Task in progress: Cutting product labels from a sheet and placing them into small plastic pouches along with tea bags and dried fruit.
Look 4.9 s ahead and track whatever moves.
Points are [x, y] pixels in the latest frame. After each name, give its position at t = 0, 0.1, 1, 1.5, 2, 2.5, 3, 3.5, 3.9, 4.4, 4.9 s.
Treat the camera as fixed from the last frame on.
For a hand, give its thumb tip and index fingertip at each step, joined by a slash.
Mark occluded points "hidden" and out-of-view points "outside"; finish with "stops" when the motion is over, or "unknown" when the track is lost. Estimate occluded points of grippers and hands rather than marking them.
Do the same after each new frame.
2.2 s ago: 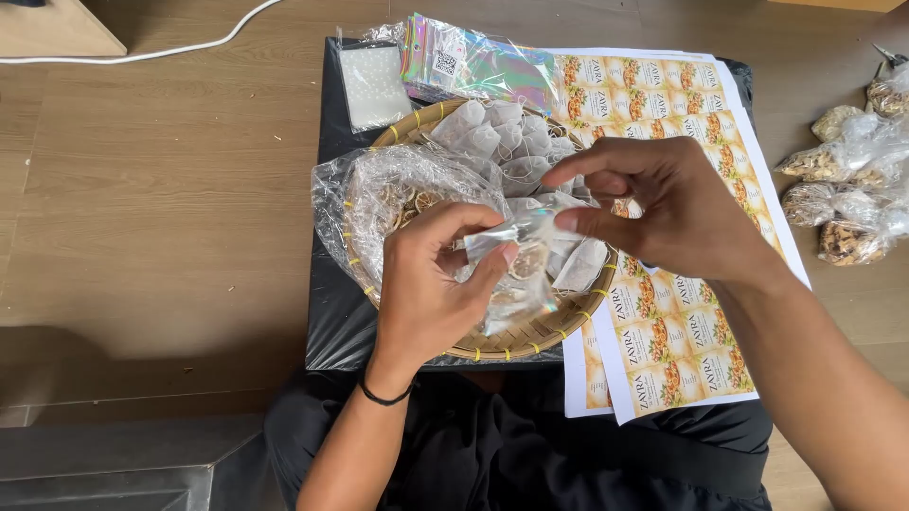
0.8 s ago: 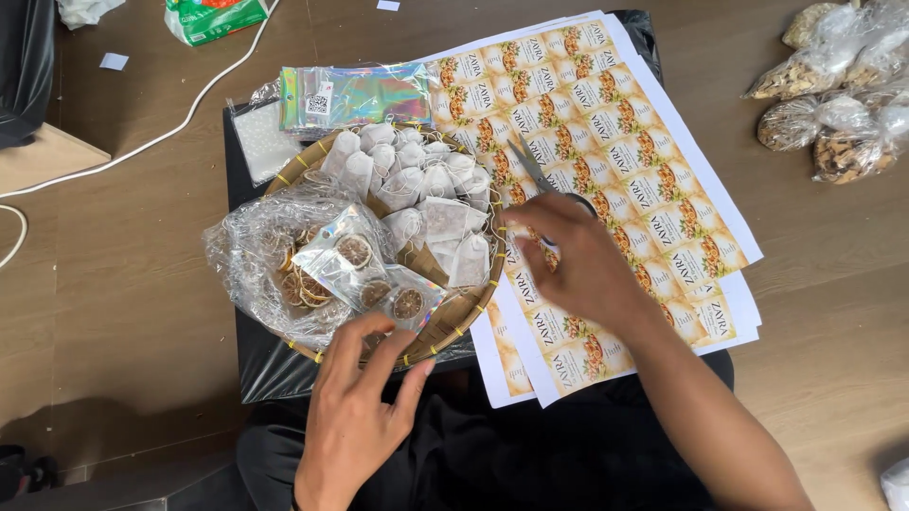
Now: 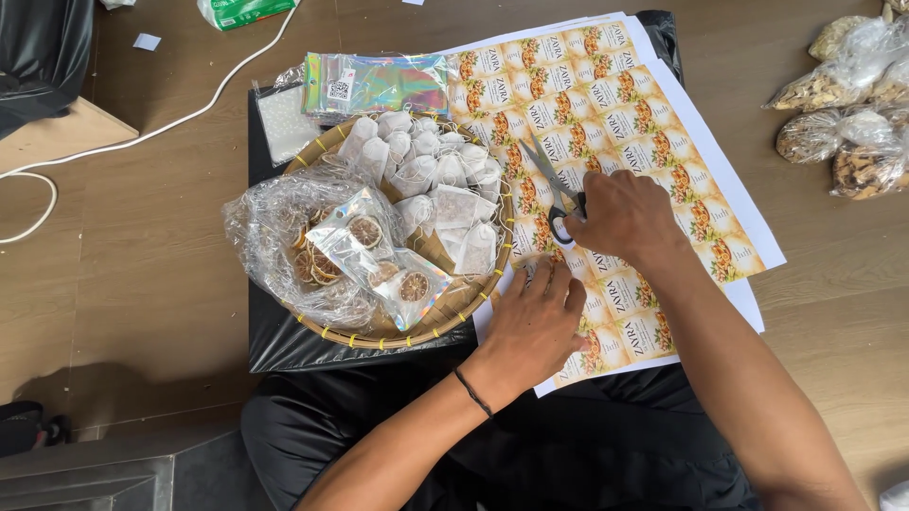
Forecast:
black-handled scissors: [558, 192] [561, 193] [603, 206] [638, 229] [738, 184] [821, 108] [633, 194] [590, 201] stops
large sheet of ZAYRA labels: [604, 156] [604, 156] [604, 156] [604, 156] [592, 156] [598, 135] [593, 147] stops
left hand: [584, 340]/[576, 287] [599, 377]/[577, 291] [599, 383]/[598, 333] [566, 351]/[589, 318] [623, 301]/[624, 278] [637, 217]/[605, 242] [625, 280]/[622, 266] [614, 268]/[611, 263] [629, 299]/[605, 271] [622, 321]/[622, 291] [621, 267]/[619, 246]
right hand: [572, 218]/[593, 201] [573, 223]/[589, 205] [621, 227]/[609, 218] [658, 271]/[639, 229] [730, 246]/[711, 214] [823, 144]/[859, 78] [680, 207]/[662, 182] [688, 199]/[681, 199] [745, 314]/[729, 314] [731, 323]/[721, 316] [652, 300]/[657, 263]

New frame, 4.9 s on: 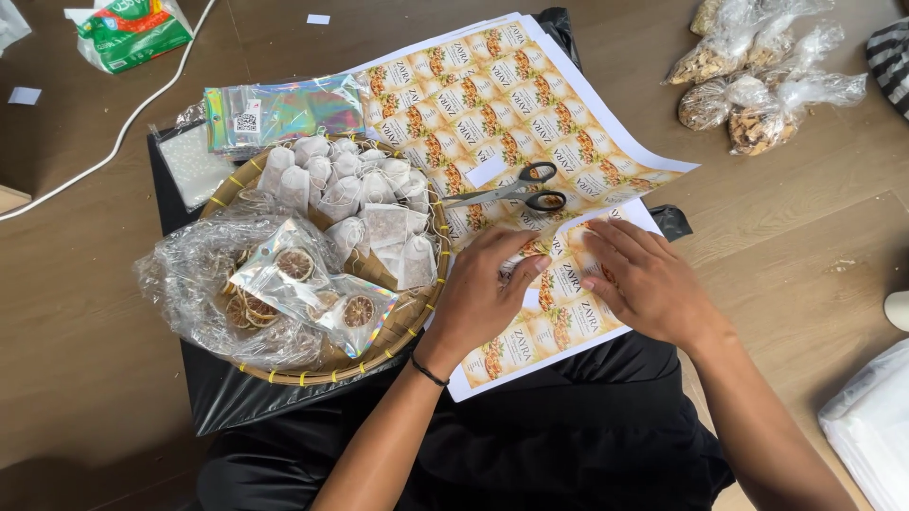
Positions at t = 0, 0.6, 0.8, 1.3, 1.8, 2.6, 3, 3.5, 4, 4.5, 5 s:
clear holographic pouch with dried citrus slices: [314, 288] [314, 288] [314, 288] [314, 288] [305, 287] [316, 268] [304, 263] [315, 261] [299, 275] [308, 272] [297, 275]
single ZAYRA label: hidden [589, 280] [588, 313] [491, 289] [282, 218] [317, 210] [316, 134] [322, 141] [257, 115] [224, 127] [227, 145]
left hand: [545, 255]/[542, 235] [547, 308]/[535, 284] [523, 320]/[519, 290] [237, 272]/[170, 259] [243, 280]/[215, 250] [285, 242]/[271, 221] [256, 242]/[236, 225] [271, 235]/[266, 220] [234, 271]/[242, 218] [227, 264]/[273, 213] [210, 254]/[267, 200]
right hand: [584, 279]/[583, 244] [584, 324]/[566, 315] [590, 344]/[575, 331] [530, 280]/[517, 268] [331, 235]/[310, 219] [347, 224]/[341, 188] [340, 149]/[345, 137] [321, 173]/[314, 122] [264, 130]/[246, 109] [227, 142]/[223, 126] [239, 164]/[218, 120]

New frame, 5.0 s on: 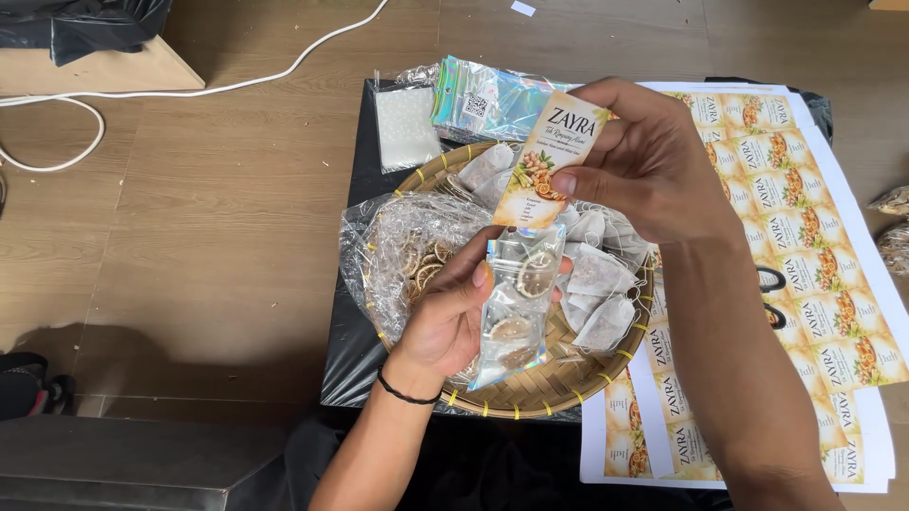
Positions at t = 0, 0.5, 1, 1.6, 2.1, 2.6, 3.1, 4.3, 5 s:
clear holographic pouch with dried citrus slices: [516, 305] [517, 307] [515, 311] [512, 313] [510, 313] [518, 314] [519, 322] [515, 327] [517, 331]
single ZAYRA label: [551, 160] [563, 160] [566, 181] [564, 188] [546, 201] [565, 212] [574, 230] [583, 236] [574, 243]
left hand: [488, 273]/[532, 221] [490, 277]/[532, 232] [488, 272]/[531, 246] [482, 262]/[549, 240] [478, 251]/[551, 242] [495, 265]/[546, 247] [512, 279]/[546, 245] [513, 280]/[538, 250] [509, 280]/[547, 261]
right hand: [555, 186]/[553, 130] [557, 179]/[573, 135] [566, 204]/[563, 156] [569, 210]/[557, 153] [553, 220]/[537, 170] [563, 214]/[567, 203] [567, 237]/[570, 221] [573, 241]/[579, 222] [571, 254]/[556, 226]

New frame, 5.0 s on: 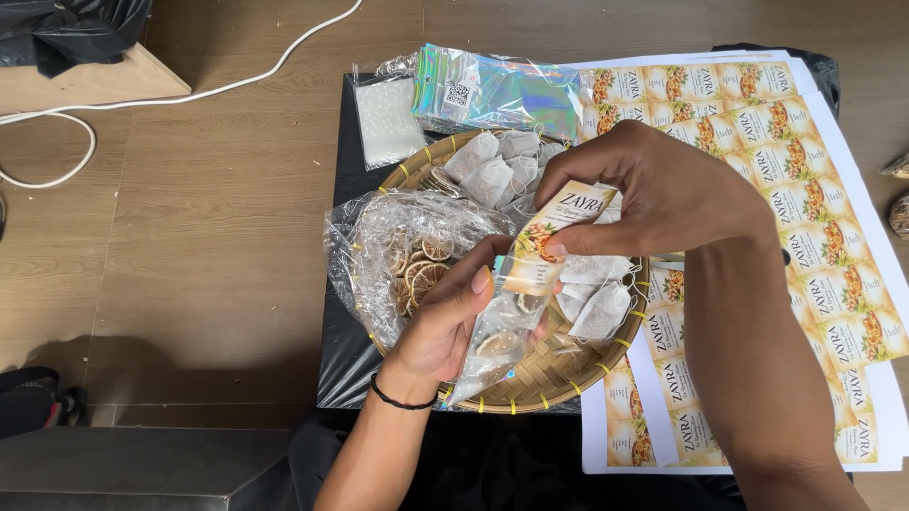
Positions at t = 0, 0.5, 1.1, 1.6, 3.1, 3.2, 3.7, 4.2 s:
single ZAYRA label: [554, 237] [557, 239] [571, 245] [567, 247] [566, 251] [565, 250] [568, 251] [561, 246]
left hand: [489, 279]/[531, 255] [498, 284]/[537, 259] [500, 276]/[539, 273] [503, 278]/[541, 284] [501, 295]/[549, 274] [499, 291]/[550, 272] [506, 290]/[546, 279] [496, 283]/[547, 269]
right hand: [551, 248]/[535, 219] [555, 247]/[540, 247] [562, 261]/[544, 250] [552, 274]/[540, 261] [548, 294]/[530, 278] [548, 284]/[536, 274] [568, 294]/[537, 283] [546, 274]/[526, 258]

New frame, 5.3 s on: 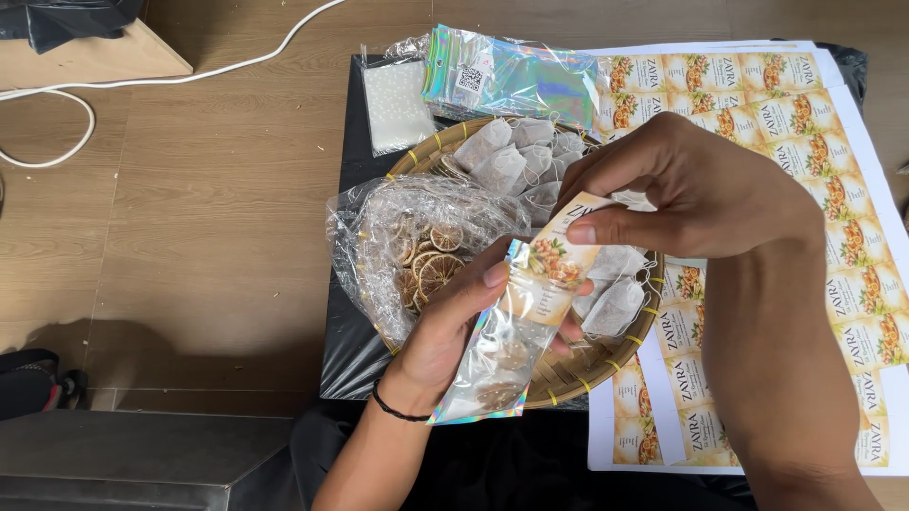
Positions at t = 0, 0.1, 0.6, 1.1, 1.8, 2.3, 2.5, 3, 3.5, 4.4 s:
clear holographic pouch with dried citrus slices: [506, 338] [508, 338] [507, 341] [492, 335] [513, 280] stops
single ZAYRA label: [560, 258] [556, 268] [547, 293] [532, 281] [533, 249] [523, 251] [521, 259] [520, 262] [522, 268] [524, 278]
left hand: [503, 271]/[562, 252] [505, 273]/[563, 257] [509, 276]/[566, 266] [476, 249]/[563, 247] [589, 364]/[462, 225] [543, 304]/[479, 226] [548, 306]/[486, 227] [548, 306]/[490, 227] [548, 308]/[499, 233] [540, 308]/[502, 236]
right hand: [572, 237]/[553, 246] [564, 249]/[550, 253] [554, 275]/[571, 261] [551, 276]/[539, 280] [531, 240]/[567, 251] [550, 227]/[565, 241] [549, 236]/[557, 248] [552, 236]/[550, 238] [568, 243]/[552, 234] [547, 260]/[546, 261]

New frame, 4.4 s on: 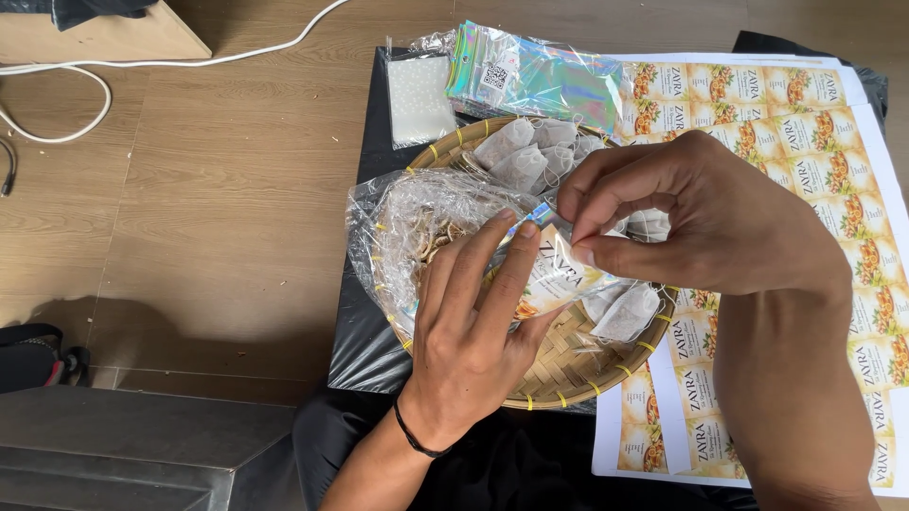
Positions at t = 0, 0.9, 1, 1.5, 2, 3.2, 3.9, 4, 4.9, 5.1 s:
clear holographic pouch with dried citrus slices: [543, 275] [542, 276] [543, 276] [540, 277] [522, 293] [530, 304] [531, 314] [529, 311] [569, 267] [570, 268]
single ZAYRA label: [551, 274] [549, 276] [546, 275] [544, 263] [531, 285] [540, 298] [541, 301] [540, 298] [587, 249] [586, 251]
left hand: [568, 304]/[533, 231] [568, 296]/[532, 235] [580, 305]/[529, 226] [540, 297]/[491, 205] [480, 240]/[567, 244] [516, 253]/[566, 241] [500, 244]/[583, 278] [498, 239]/[584, 285] [531, 331]/[578, 270] [534, 331]/[578, 266]
right hand: [576, 257]/[574, 258] [567, 268]/[550, 255] [574, 259]/[548, 239] [579, 229]/[549, 204] [563, 241]/[555, 232] [570, 272]/[566, 274] [576, 292]/[575, 286] [576, 303]/[591, 280] [629, 265]/[599, 250] [621, 256]/[586, 254]

